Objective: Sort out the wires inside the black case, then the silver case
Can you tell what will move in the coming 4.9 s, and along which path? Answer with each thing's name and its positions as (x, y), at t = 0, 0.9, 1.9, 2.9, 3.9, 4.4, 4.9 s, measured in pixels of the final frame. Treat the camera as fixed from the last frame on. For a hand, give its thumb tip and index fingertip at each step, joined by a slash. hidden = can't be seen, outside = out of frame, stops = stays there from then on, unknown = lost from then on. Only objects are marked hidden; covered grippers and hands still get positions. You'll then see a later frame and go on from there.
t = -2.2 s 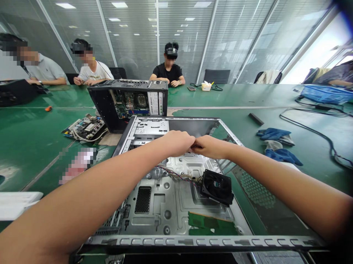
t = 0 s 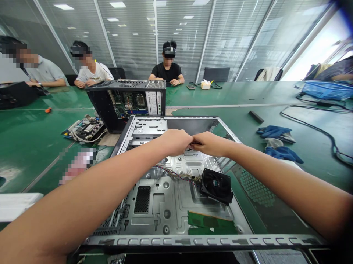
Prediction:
left hand: (188, 146)/(186, 146) (186, 146)/(184, 146) (190, 147)/(186, 146) (190, 147)/(186, 146) (188, 144)/(187, 141) (190, 142)/(186, 143) (189, 141)/(188, 138)

